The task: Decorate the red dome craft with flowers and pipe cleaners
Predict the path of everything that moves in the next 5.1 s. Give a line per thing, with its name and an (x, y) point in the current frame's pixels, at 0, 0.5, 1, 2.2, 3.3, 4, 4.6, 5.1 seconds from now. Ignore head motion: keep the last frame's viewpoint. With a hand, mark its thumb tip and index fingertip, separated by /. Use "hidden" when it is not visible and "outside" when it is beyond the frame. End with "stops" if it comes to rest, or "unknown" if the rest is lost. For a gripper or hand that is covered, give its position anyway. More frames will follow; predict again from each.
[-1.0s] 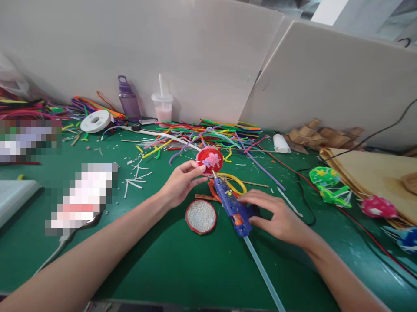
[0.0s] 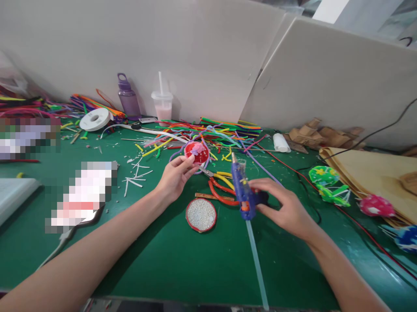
red dome craft with flowers: (197, 153) (193, 154) (199, 157) (216, 168) stops
blue hot glue gun: (244, 192) (258, 192) (271, 200) stops
left hand: (195, 157)/(190, 165) (192, 155)/(187, 163) (197, 160)/(193, 166) (214, 174)/(208, 176) stops
right hand: (256, 201)/(249, 188) (265, 197)/(256, 182) (201, 206)/(203, 212) (226, 178)/(221, 181) (224, 178)/(227, 178) stops

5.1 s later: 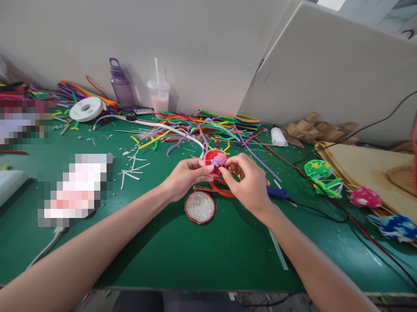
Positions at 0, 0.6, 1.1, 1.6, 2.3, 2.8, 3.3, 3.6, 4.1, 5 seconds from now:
red dome craft with flowers: (215, 161) (218, 163) (218, 163) (217, 164) (217, 159) (212, 153) (212, 153) (215, 158) (216, 161) (212, 157)
left hand: (214, 167)/(209, 171) (215, 168)/(211, 171) (215, 168)/(211, 170) (216, 170)/(213, 171) (212, 165)/(209, 169) (204, 157)/(204, 158) (204, 156)/(204, 157) (207, 158)/(209, 160) (209, 161)/(210, 162) (205, 157)/(205, 160)
right hand: (224, 169)/(224, 168) (227, 166)/(226, 159) (227, 167)/(225, 160) (224, 169)/(224, 159) (249, 150)/(244, 144) (255, 146)/(250, 164) (238, 156)/(232, 154) (237, 162)/(227, 158) (232, 169)/(225, 174) (278, 142)/(278, 149)

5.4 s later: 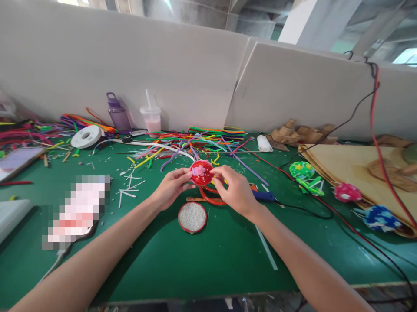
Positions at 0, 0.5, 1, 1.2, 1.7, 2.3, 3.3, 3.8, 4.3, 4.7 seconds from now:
red dome craft with flowers: (202, 172) (205, 175) (203, 174) (203, 174) (186, 159) (203, 172) (203, 174) (204, 174) (203, 173) (201, 169)
left hand: (195, 174)/(197, 174) (197, 175)/(200, 176) (196, 174)/(199, 175) (196, 175)/(198, 175) (182, 163)/(181, 164) (195, 173)/(196, 174) (196, 175)/(197, 175) (197, 175)/(198, 175) (196, 173)/(197, 174) (194, 172)/(194, 172)
right hand: (215, 179)/(211, 176) (217, 180)/(215, 183) (215, 176)/(215, 179) (224, 167)/(225, 170) (211, 177)/(207, 179) (210, 175)/(213, 182) (212, 177)/(212, 182) (213, 178)/(213, 183) (224, 162)/(214, 178) (210, 177)/(210, 180)

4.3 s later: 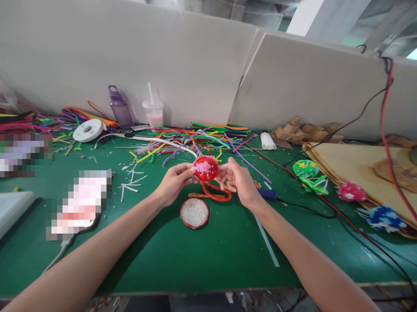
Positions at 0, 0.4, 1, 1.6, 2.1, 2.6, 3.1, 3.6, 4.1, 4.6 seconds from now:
left hand: (199, 169)/(200, 169) (197, 167)/(197, 168) (200, 172)/(200, 171) (203, 175)/(204, 170) (205, 178)/(206, 173) (204, 176)/(204, 170) (194, 164)/(198, 168) (196, 166)/(197, 173) (199, 168)/(200, 175) (199, 168)/(201, 175)
right hand: (228, 157)/(217, 174) (213, 173)/(213, 176) (212, 173)/(214, 178) (205, 180)/(208, 185) (204, 179)/(209, 187) (206, 178)/(209, 183) (209, 176)/(211, 182) stops

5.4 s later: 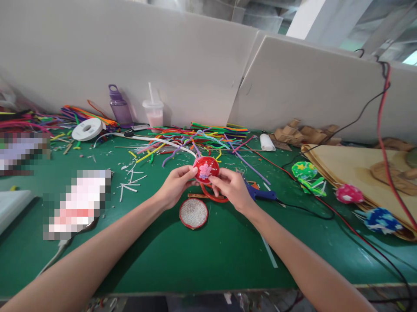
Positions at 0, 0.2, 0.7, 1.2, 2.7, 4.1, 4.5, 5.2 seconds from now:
right hand: (210, 176)/(211, 181) (210, 176)/(209, 180) (208, 179)/(209, 181) (212, 174)/(212, 181) (231, 162)/(234, 179) (230, 170)/(222, 167) (230, 168)/(222, 170) (228, 164)/(229, 179)

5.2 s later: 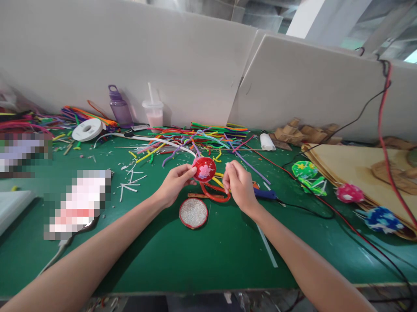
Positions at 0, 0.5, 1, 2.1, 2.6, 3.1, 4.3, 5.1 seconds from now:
red dome craft with flowers: (204, 169) (204, 169) (204, 169) (183, 154) (189, 160) (193, 163) stops
blue hot glue gun: (258, 192) (258, 192) (258, 192) (248, 189) (256, 160) (244, 175) (240, 175) (241, 173)
left hand: (198, 168)/(198, 174) (198, 169)/(198, 174) (198, 168)/(198, 174) (175, 154)/(178, 156) (183, 159)/(185, 165) (188, 162)/(191, 167) stops
right hand: (227, 164)/(229, 179) (223, 166)/(226, 176) (227, 164)/(228, 182) (253, 196)/(249, 187) (269, 172)/(247, 168) (261, 186)/(237, 188) (254, 187)/(233, 185) (254, 186)/(236, 183)

